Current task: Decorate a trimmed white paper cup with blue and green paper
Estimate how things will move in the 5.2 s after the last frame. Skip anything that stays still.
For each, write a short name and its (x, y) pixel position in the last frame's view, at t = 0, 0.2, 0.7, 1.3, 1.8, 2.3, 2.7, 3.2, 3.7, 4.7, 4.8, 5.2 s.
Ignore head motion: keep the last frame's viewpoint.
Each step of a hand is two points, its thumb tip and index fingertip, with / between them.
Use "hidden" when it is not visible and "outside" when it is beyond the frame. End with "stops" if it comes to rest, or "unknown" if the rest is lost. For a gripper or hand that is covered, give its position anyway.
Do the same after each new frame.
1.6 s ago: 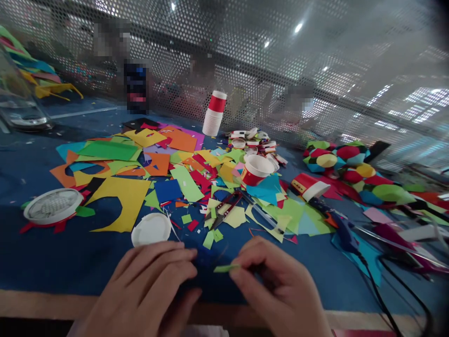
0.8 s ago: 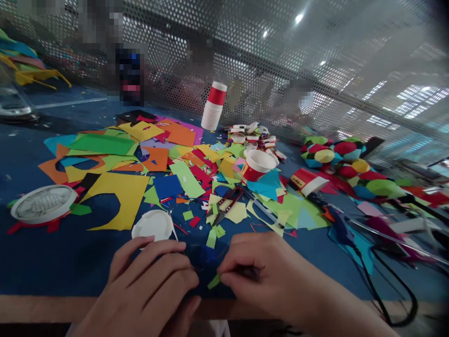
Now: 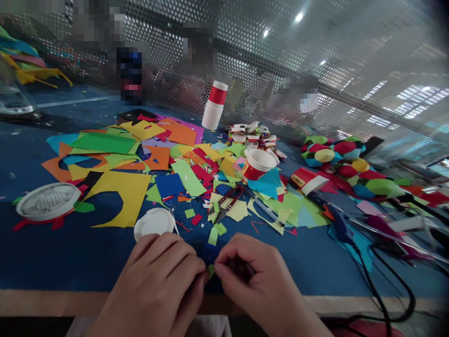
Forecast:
small green paper strip: (210, 271) (210, 265) (209, 269) (210, 262) (209, 258) (209, 256) (208, 258) (208, 257) (210, 255) (210, 259) stops
left hand: (199, 265)/(204, 276) (197, 269)/(200, 269) (199, 281)/(200, 281) (204, 288)/(209, 267) (205, 287)/(209, 271) (201, 282)/(207, 270) (202, 294)/(206, 271) (203, 293)/(207, 271) (208, 296)/(206, 270) stops
right hand: (222, 264)/(217, 276) (223, 254)/(220, 269) (220, 253)/(219, 265) (219, 251)/(215, 263) (234, 267)/(213, 260) (226, 274)/(207, 258) (223, 279)/(208, 259) (221, 274)/(208, 258) (226, 276)/(205, 259) (236, 273)/(217, 255) (235, 269)/(217, 251) (232, 270)/(215, 255)

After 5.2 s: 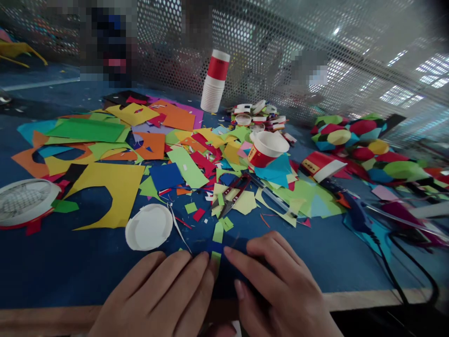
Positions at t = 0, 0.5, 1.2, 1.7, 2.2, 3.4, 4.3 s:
small green paper strip: (215, 262) (215, 262) (215, 262) (215, 261) (215, 262) hidden (216, 296)
left hand: (217, 307)/(214, 271) (219, 305)/(214, 270) (220, 301)/(214, 271) (218, 300)/(215, 271) (214, 297)/(213, 270) (210, 291)/(222, 263) (217, 329)/(219, 304)
right hand: (241, 272)/(221, 256) (241, 268)/(222, 259) (246, 266)/(233, 281) (246, 265)/(237, 287) (236, 258)/(227, 278) (250, 257)/(247, 266) (288, 296)/(272, 297)

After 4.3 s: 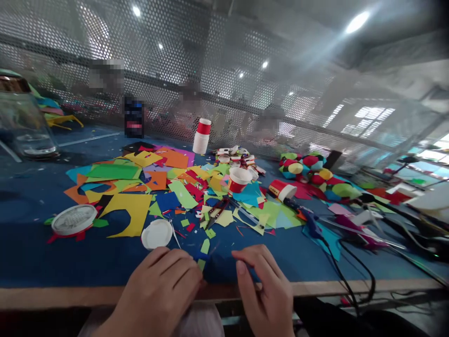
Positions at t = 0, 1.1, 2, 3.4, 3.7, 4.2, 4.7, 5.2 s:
trimmed white paper cup: (156, 234) (156, 234) (169, 243) (177, 243) (178, 243) (178, 244) (162, 216) (154, 207)
small green paper strip: (201, 265) (199, 231) (169, 269) (171, 259) (171, 259) (170, 259) (165, 226) (166, 213)
blue paper piece with green tip: (203, 256) (209, 222) (177, 250) (179, 243) (180, 244) (180, 244) (169, 215) (167, 207)
left hand: (200, 273)/(203, 276) (161, 256)/(151, 220) (155, 262)/(177, 210) (169, 243)/(179, 217) (170, 248)/(179, 218) (170, 248)/(180, 217) (167, 217)/(163, 197) (167, 215)/(161, 199)
right hand: (242, 261)/(232, 260) (205, 223)/(208, 233) (176, 229)/(179, 228) (176, 224)/(176, 222) (174, 224)/(175, 223) (172, 224)/(175, 223) (172, 205)/(179, 208) (165, 216)/(176, 225)

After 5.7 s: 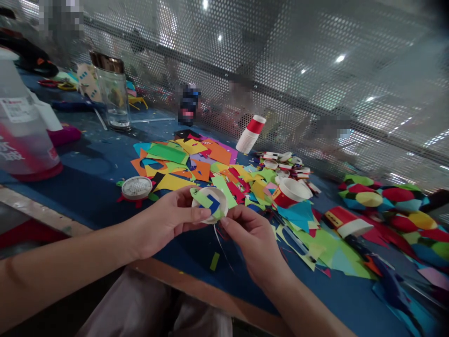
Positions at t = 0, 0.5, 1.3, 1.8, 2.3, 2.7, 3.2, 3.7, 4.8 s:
left hand: (219, 213)/(212, 198) (216, 210)/(212, 197) (225, 213)/(217, 211) (218, 205)/(214, 201) (217, 204)/(213, 199) (217, 204)/(213, 198) (222, 208)/(218, 205) (225, 210)/(221, 210) (218, 201)/(214, 201)
right hand: (217, 218)/(227, 228) (219, 219)/(228, 227) (216, 219)/(226, 229) (220, 218)/(229, 227) (219, 218)/(228, 228) (220, 218)/(228, 227) (217, 219)/(227, 229) (214, 216)/(224, 226) (216, 219)/(218, 217)

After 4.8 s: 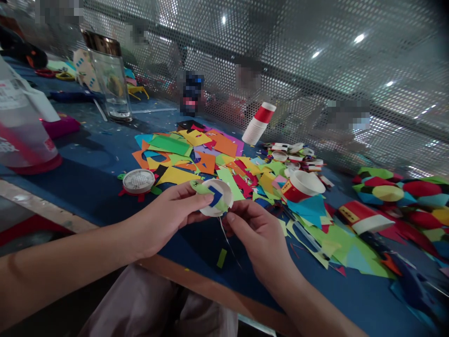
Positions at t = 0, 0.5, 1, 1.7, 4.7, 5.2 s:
trimmed white paper cup: (215, 198) (214, 198) (212, 198) (215, 201) (219, 223) (219, 226)
small green paper strip: (222, 205) (224, 208) (224, 211) (222, 209) (219, 231) (216, 240)
blue paper piece with green tip: (214, 197) (216, 199) (216, 201) (215, 201) (218, 218) (217, 226)
left hand: (226, 196)/(222, 196) (226, 202)/(221, 191) (226, 204)/(222, 190) (230, 201)/(223, 195) (216, 209)/(218, 194) (215, 216)/(219, 199)
right hand: (223, 216)/(225, 213) (223, 215)/(228, 226) stops

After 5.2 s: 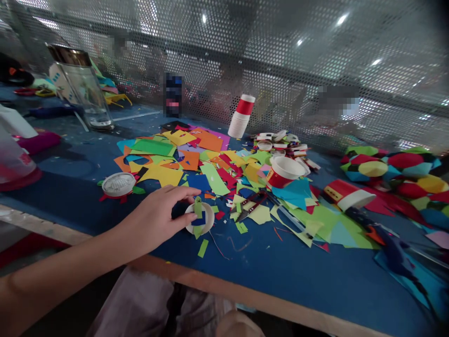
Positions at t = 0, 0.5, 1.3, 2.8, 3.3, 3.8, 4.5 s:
trimmed white paper cup: (199, 218) (200, 228) (201, 233) (200, 230) (197, 224) (204, 208) (204, 208)
small green paper strip: (197, 231) (196, 244) (198, 253) (200, 252) (199, 247) (215, 252) hidden
blue paper piece with green tip: (199, 218) (198, 231) (198, 239) (199, 237) (200, 231) (211, 240) (209, 296)
left hand: (194, 209)/(200, 192) (193, 220)/(196, 210) (187, 245)/(200, 237) (189, 237)/(198, 233) (200, 222)/(203, 209) (204, 228)/(205, 230) (181, 276)/(194, 293)

